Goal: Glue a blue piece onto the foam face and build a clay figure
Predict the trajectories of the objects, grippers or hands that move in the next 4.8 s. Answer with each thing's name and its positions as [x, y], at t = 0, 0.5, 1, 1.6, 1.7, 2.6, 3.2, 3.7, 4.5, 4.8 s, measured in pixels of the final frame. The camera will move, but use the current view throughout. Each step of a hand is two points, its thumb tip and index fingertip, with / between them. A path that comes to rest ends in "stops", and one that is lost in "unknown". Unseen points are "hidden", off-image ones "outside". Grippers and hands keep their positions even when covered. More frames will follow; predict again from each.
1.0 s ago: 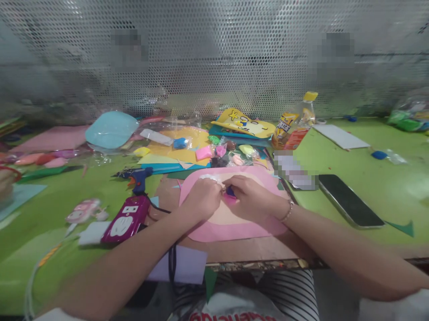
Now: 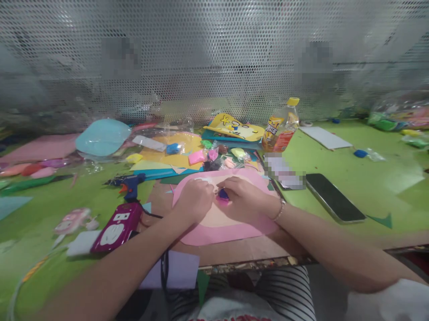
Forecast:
small plastic bag of white clay: [201, 178] [210, 179] [221, 182] [221, 187] [222, 189] [225, 189] [221, 186] [221, 189] [222, 187] [221, 192]
left hand: [211, 192]/[212, 195] [206, 186]/[209, 175] [217, 188]/[223, 173] [219, 192]/[227, 177] [219, 194]/[229, 179] [221, 194]/[230, 182] [222, 192]/[226, 179] [225, 195]/[229, 183] [225, 192]/[227, 182] [227, 195]/[229, 188]
right hand: [223, 196]/[218, 193] [228, 187]/[219, 185] [227, 181]/[224, 177] [229, 186]/[225, 188] [229, 187]/[227, 191] [233, 193]/[233, 193] [231, 185]/[229, 187] [232, 188]/[226, 188] [231, 182]/[230, 184] [229, 189]/[229, 193]

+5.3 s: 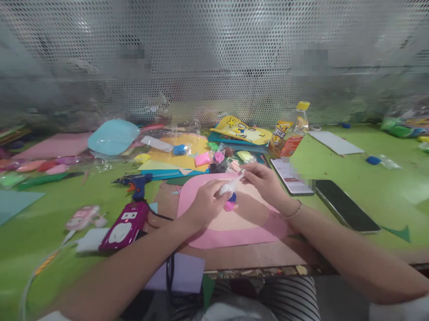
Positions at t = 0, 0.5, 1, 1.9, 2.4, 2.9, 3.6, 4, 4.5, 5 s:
small plastic bag of white clay: [227, 188] [229, 190] [220, 182] hidden hidden [203, 179] stops
thin clay sculpting stick: [241, 177] [236, 183] [238, 177] [237, 177] [237, 179] [237, 179] [237, 180] [238, 181] [233, 182] [222, 179]
left hand: [229, 192]/[231, 184] [229, 195]/[233, 186] [220, 187]/[223, 176] [207, 189]/[210, 173] [212, 191]/[222, 178] [219, 197]/[230, 198] [219, 196]/[228, 197] [214, 192]/[220, 196] [204, 194]/[210, 194] [203, 186]/[207, 178]
right hand: [242, 173]/[240, 171] [237, 184]/[238, 184] [240, 173]/[242, 176] [238, 182]/[240, 178] [239, 178]/[239, 178] [238, 178]/[239, 182] [239, 175]/[236, 182] [236, 183]/[240, 184] [228, 187]/[230, 190] [220, 184]/[217, 182]

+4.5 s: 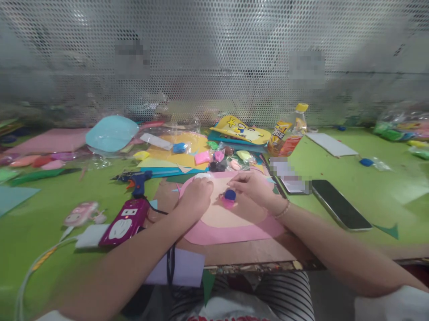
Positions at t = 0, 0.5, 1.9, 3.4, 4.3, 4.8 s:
thin clay sculpting stick: [233, 181] [222, 178] hidden hidden hidden hidden
left hand: [204, 192]/[209, 192] [203, 184]/[206, 177] [211, 192]/[210, 173] [215, 193]/[212, 172] [210, 199]/[217, 184] [204, 181]/[207, 174]
right hand: [228, 185]/[229, 188] [220, 183]/[217, 180] [221, 184]/[217, 196] [223, 185]/[223, 192] [223, 186]/[227, 193] [224, 180]/[221, 181]

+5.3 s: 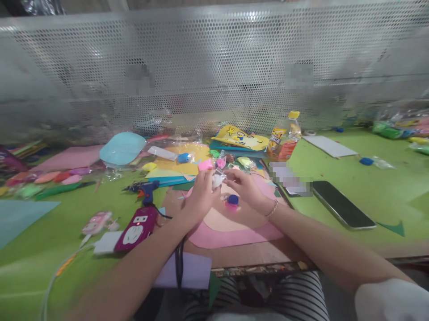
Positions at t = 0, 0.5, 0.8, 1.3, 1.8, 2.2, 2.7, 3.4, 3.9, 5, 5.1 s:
small plastic bag of white clay: [217, 180] [221, 186] [222, 185] [220, 181] [228, 193] [224, 194] [224, 194] [184, 193] [161, 192] stops
small plastic bag of pink clay: [205, 165] [205, 165] [205, 165] [205, 165] [205, 165] [205, 165] [205, 165] [205, 165] hidden [227, 187] [228, 188]
left hand: [217, 186]/[217, 171] [227, 190]/[225, 177] [229, 190]/[225, 176] [224, 184]/[221, 178] [225, 183]/[225, 187] [220, 183]/[219, 188] [220, 183]/[219, 188] [197, 178]/[200, 177] [209, 187]/[206, 185] [228, 191]/[222, 194] [230, 191]/[221, 198]
right hand: [224, 181]/[222, 175] [224, 187]/[221, 191] [224, 190]/[222, 189] [226, 181]/[227, 180] [227, 179]/[227, 179] [225, 184]/[223, 187] [224, 185]/[224, 187] [216, 165]/[215, 164] unknown

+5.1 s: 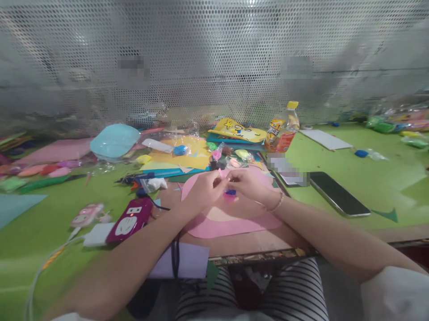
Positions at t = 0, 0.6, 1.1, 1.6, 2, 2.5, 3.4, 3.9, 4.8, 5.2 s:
small plastic bag of pink clay: [225, 177] [226, 184] [224, 186] [227, 186] [228, 186] [229, 186] [224, 182] stops
left hand: [227, 180]/[218, 188] [223, 179]/[218, 187] [225, 178]/[219, 186] [229, 176]/[221, 185] [227, 175]/[222, 183] [223, 174]/[214, 184] [236, 188]/[225, 166] [235, 189]/[228, 173] [233, 188]/[227, 173] [236, 193]/[229, 177]
right hand: [225, 184]/[228, 186] [226, 180]/[228, 186] [226, 180]/[229, 188] [229, 176]/[232, 184] [227, 174]/[234, 185] [235, 177]/[240, 183] [236, 175]/[229, 173] [233, 179]/[226, 181] [232, 181]/[224, 180] [232, 182]/[231, 183]

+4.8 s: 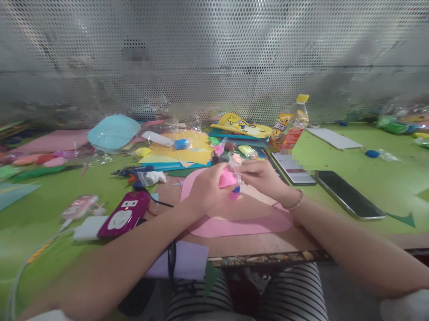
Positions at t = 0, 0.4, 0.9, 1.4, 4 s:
small plastic bag of pink clay: [228, 177] [229, 179] [228, 179] [226, 174] [210, 166]
left hand: [236, 184]/[230, 168] [239, 189]/[232, 173] [239, 187]/[233, 172] [235, 181]/[230, 166] [220, 162]/[214, 172]
right hand: [235, 176]/[227, 175] [236, 177]/[234, 179] [235, 175]/[235, 178] [245, 157]/[249, 172] [230, 185]/[218, 190]

